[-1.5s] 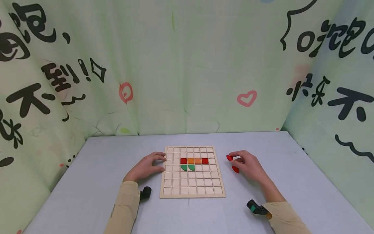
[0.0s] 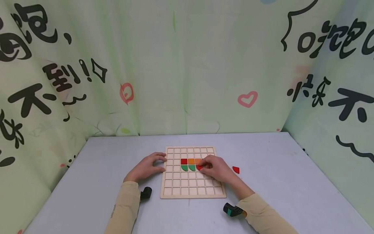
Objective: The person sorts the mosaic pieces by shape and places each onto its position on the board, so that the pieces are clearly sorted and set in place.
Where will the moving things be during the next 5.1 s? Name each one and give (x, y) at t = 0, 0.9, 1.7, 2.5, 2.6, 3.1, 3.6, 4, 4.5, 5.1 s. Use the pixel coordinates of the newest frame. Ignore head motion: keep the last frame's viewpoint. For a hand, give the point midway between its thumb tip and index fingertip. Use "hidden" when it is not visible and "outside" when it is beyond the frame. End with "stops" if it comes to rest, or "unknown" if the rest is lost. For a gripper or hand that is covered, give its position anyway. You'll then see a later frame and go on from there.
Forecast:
right hand: (205, 167) (204, 167) (204, 166) (215, 162) (217, 162) (234, 158) (247, 162) (241, 164) stops

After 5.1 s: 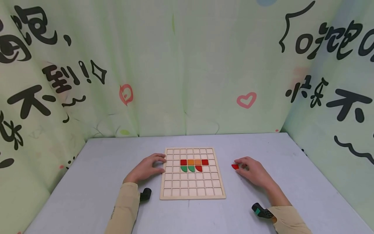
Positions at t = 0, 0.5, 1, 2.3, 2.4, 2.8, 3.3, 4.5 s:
red quarter-circle mosaic piece: (236, 166) (235, 167) (227, 165) (207, 168) (206, 168) (206, 168) (206, 168) hidden
right hand: (239, 165) (239, 166) (232, 164) (212, 167) stops

